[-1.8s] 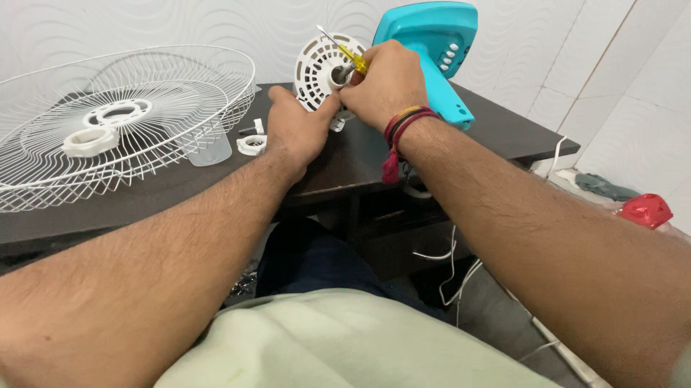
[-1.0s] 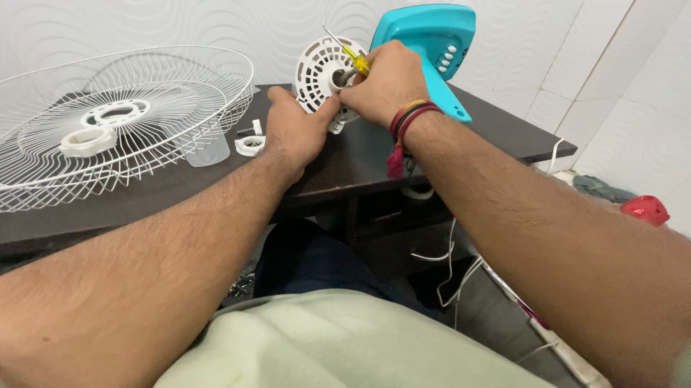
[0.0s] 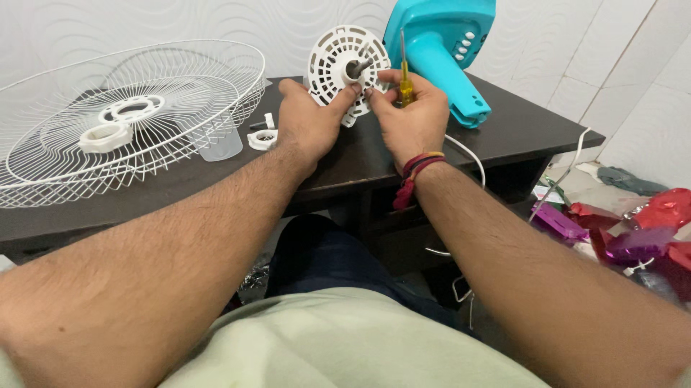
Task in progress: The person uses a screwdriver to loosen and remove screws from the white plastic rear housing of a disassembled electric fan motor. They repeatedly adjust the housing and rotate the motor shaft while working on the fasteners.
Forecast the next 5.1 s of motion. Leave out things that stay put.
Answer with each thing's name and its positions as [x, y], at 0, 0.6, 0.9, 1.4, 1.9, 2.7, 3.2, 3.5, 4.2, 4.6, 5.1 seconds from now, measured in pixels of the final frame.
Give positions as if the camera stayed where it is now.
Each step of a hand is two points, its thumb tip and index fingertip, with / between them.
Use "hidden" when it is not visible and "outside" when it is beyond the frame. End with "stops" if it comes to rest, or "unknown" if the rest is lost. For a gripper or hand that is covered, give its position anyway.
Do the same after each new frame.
white fan motor housing: [347, 68] [346, 66] [345, 67] [337, 60] [335, 61] [332, 57] [336, 63] [341, 67] [343, 68] stops
yellow-handled screwdriver: [405, 75] [395, 78] [389, 79] [378, 46] [343, 40] [340, 37] [353, 42] [386, 0] [379, 6] [367, 4] [337, 19]
left hand: [356, 88]/[309, 92] [355, 87]/[308, 91] [357, 87]/[308, 91] [348, 79]/[302, 88] [346, 84]/[300, 91] [343, 82]/[297, 90] [345, 85]/[298, 93] [349, 83]/[306, 90] [352, 85]/[309, 90] stops
right hand: [369, 92]/[379, 80] [363, 95]/[376, 85] [365, 91]/[371, 86] [362, 75]/[373, 60] [345, 82]/[370, 62] [350, 74]/[356, 59] [357, 81]/[369, 69] [368, 39]/[372, 35] [369, 50]/[368, 42] [366, 42]/[367, 34] [344, 54]/[347, 38]

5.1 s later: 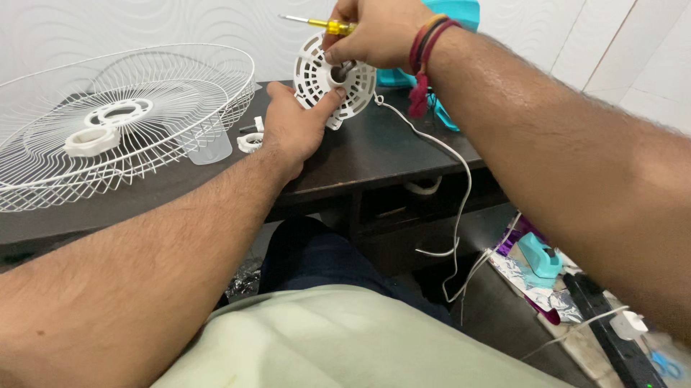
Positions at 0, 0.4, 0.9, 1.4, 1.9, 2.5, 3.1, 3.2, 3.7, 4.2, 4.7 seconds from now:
yellow-handled screwdriver: [324, 24] [305, 45] [298, 47] [303, 43] [326, 20] [336, 32] [337, 29] [337, 26] [339, 26] [345, 26] [342, 30]
right hand: [332, 59]/[335, 43] [326, 70]/[328, 50] [323, 72]/[323, 38] [318, 75]/[329, 45] [343, 23]/[355, 18] [341, 37]/[343, 23] [337, 39]/[344, 25] [333, 39]/[343, 25] [333, 38]/[346, 24] [336, 37]/[343, 20] [338, 39]/[348, 26]

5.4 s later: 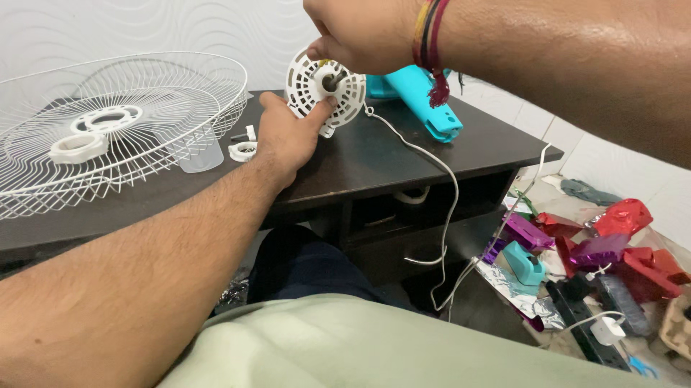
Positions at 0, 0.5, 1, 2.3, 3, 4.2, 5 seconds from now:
right hand: [328, 56]/[341, 38] [334, 57]/[358, 49] [321, 53]/[324, 31] [324, 55]/[333, 44] [335, 49]/[323, 33] [341, 53]/[358, 52] [358, 79]/[354, 64]

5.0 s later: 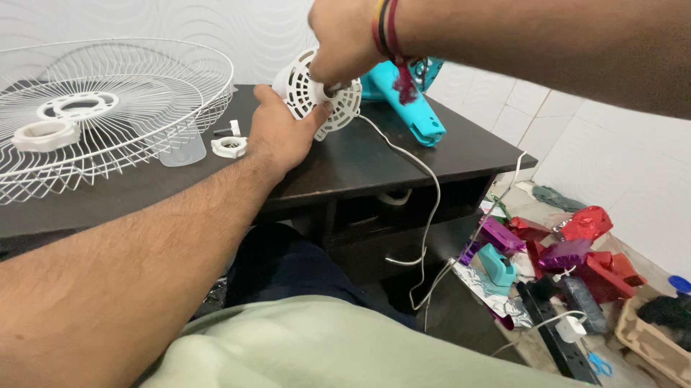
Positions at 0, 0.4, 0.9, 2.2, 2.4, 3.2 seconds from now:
right hand: [353, 79]/[349, 65] [350, 58]/[354, 50] [353, 65]/[348, 56] [359, 65]/[349, 55] [359, 66]/[352, 57] [342, 63]/[361, 60]

